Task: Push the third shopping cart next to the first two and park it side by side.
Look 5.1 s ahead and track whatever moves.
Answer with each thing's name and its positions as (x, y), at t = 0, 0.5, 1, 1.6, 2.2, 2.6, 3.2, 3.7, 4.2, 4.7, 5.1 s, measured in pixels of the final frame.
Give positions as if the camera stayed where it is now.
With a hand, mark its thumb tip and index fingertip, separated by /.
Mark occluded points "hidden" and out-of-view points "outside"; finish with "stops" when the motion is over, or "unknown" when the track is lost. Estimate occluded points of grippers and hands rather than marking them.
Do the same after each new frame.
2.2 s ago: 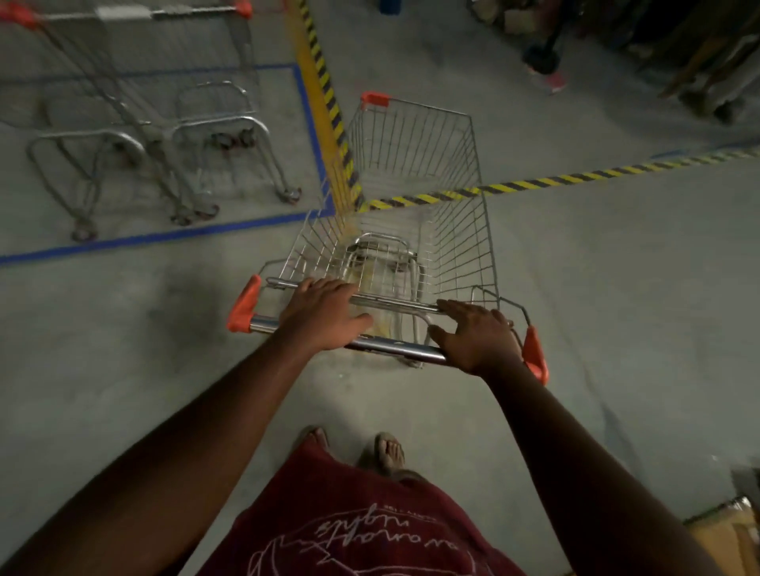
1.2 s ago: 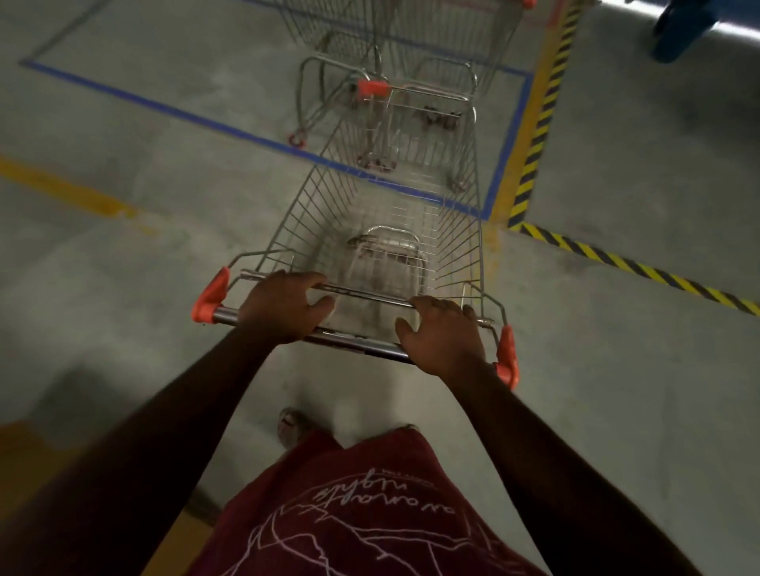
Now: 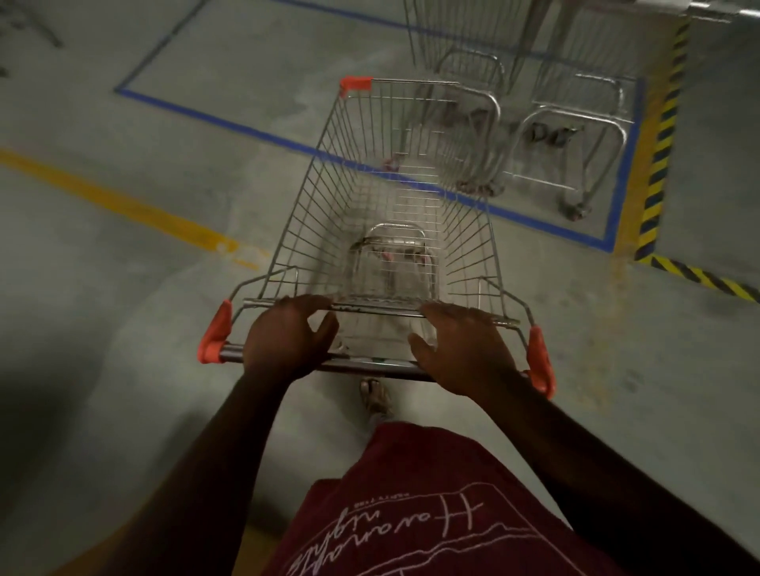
wire shopping cart with orange trim: (389, 220) (254, 132) (163, 62) outside outside outside outside outside outside outside outside
left hand: (335, 313)/(331, 301) (202, 209)/(207, 210) (128, 127)/(136, 133) (129, 37)/(135, 41) outside outside outside outside outside stops
right hand: (411, 333)/(422, 303) (279, 228)/(294, 214) (192, 134)/(210, 142) (180, 39)/(194, 52) outside outside outside outside outside outside outside

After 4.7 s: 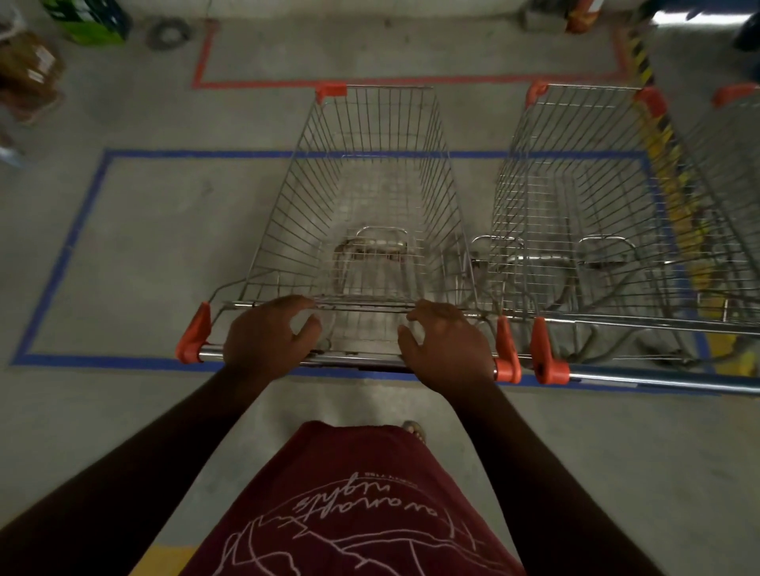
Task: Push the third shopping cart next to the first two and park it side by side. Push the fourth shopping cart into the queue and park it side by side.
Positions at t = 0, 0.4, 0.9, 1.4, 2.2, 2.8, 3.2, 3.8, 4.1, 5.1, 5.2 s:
wire shopping cart with orange trim: (368, 223) (369, 223) (377, 225) (378, 232) (439, 237) stops
left hand: (317, 317)/(311, 305) (323, 315)/(316, 302) (452, 367)/(426, 305) (453, 370)/(422, 302) (147, 439)/(137, 401) outside outside outside outside outside outside
right hand: (404, 329)/(412, 322) (428, 324)/(426, 323) (492, 347)/(514, 320) (489, 351)/(509, 321) (147, 420)/(138, 390) outside outside outside outside outside outside

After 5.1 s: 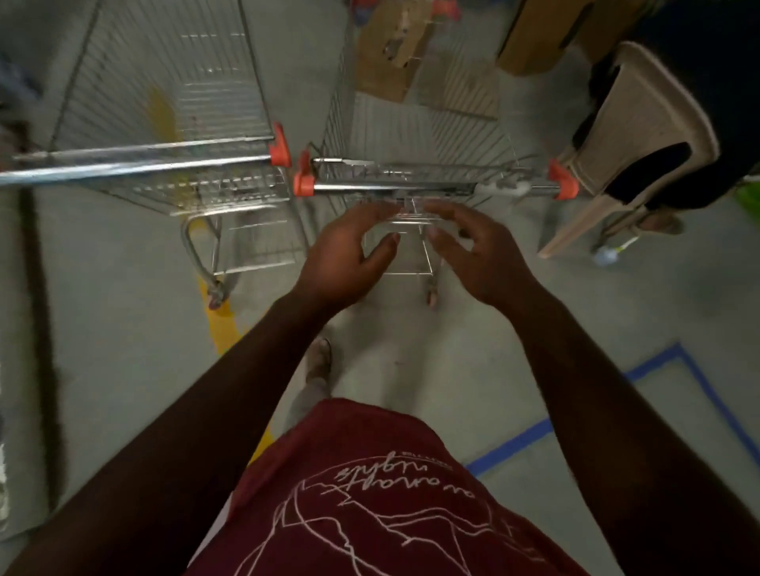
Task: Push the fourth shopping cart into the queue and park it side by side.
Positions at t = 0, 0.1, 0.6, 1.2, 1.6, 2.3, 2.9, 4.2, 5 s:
wire shopping cart with orange trim: (416, 125) (416, 125) (403, 113) (422, 224) (441, 349) outside outside outside outside
left hand: (391, 236)/(391, 212) (383, 189)/(387, 176) (384, 176)/(366, 173) (369, 288)/(361, 267) (352, 421)/(361, 379) outside outside outside outside
right hand: (432, 231)/(425, 209) (438, 183)/(432, 167) (447, 189)/(453, 165) (440, 318)/(445, 289) (433, 464)/(443, 439) outside outside outside outside

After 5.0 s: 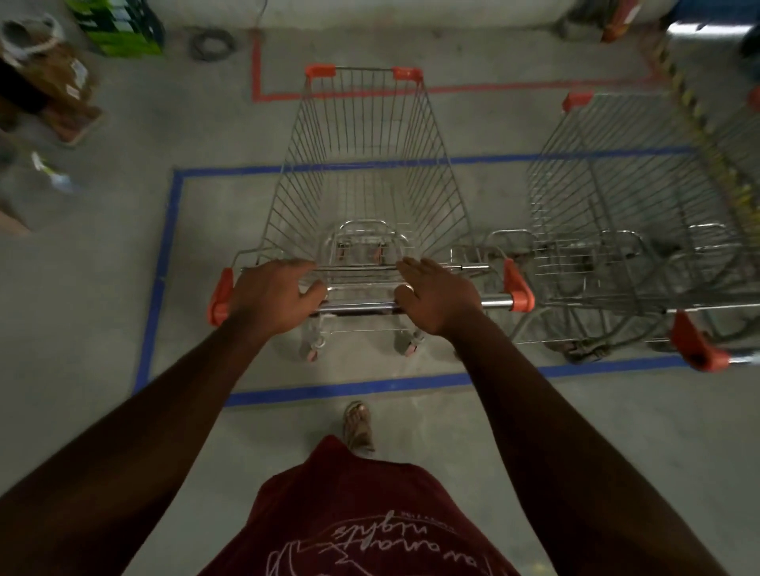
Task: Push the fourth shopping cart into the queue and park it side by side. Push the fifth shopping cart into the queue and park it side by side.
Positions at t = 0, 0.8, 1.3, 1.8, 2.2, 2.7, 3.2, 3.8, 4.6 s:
wire shopping cart with orange trim: (366, 200) (431, 215) (469, 228) (486, 235) (489, 238) (487, 245) (491, 280) stops
left hand: (326, 282)/(317, 262) (414, 311)/(392, 286) (449, 342)/(427, 314) (471, 348)/(448, 324) (475, 351)/(450, 331) (477, 349)/(455, 324) (476, 355)/(471, 335) outside outside
right hand: (399, 283)/(399, 256) (500, 301)/(496, 272) (551, 332)/(541, 296) (572, 344)/(557, 306) (580, 345)/(559, 310) (585, 345)/(568, 313) (583, 356)/(566, 328) outside outside

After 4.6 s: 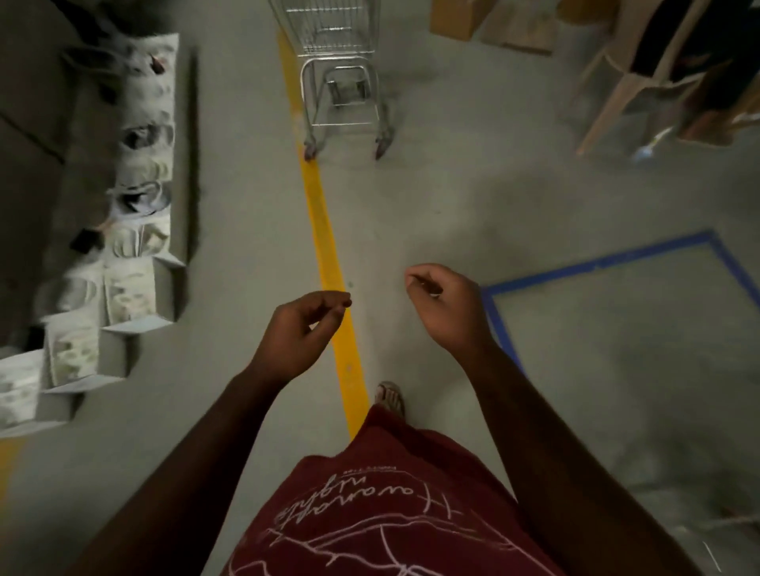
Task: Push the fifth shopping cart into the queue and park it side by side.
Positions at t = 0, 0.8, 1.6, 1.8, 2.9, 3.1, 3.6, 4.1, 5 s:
wire shopping cart with orange trim: (335, 42) (335, 42) (335, 42) outside outside outside outside outside outside
left hand: (339, 309)/(347, 303) (241, 77)/(247, 76) outside outside outside outside outside outside (327, 24)/(376, 31)
right hand: (409, 281)/(405, 277) (275, 54)/(274, 54) outside outside outside outside outside outside (367, 37)/(375, 57)

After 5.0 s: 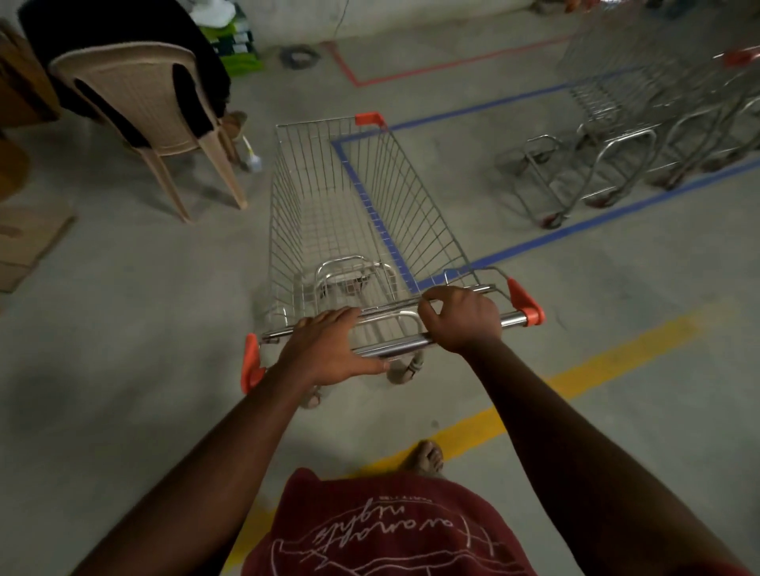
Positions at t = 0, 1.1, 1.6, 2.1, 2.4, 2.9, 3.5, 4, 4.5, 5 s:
wire shopping cart with orange trim: (356, 238) (529, 58) (579, 19) outside outside outside (664, 5) (680, 5) stops
left hand: (391, 364)/(361, 305) (550, 146)/(511, 131) (585, 96)/(545, 85) (600, 77)/(563, 67) (607, 71)/(570, 62) (629, 76)/(592, 64) (660, 85)/(618, 73) (678, 85)/(637, 72) (687, 80)/(644, 68) (684, 76)/(639, 67)
right hand: (422, 298)/(426, 297) (557, 124)/(556, 133) (589, 76)/(590, 89) (606, 54)/(607, 67) (611, 53)/(614, 63) (640, 56)/(638, 70) (668, 66)/(661, 81) (684, 70)/(678, 84) (688, 67)/(680, 78) (684, 64)/(673, 76)

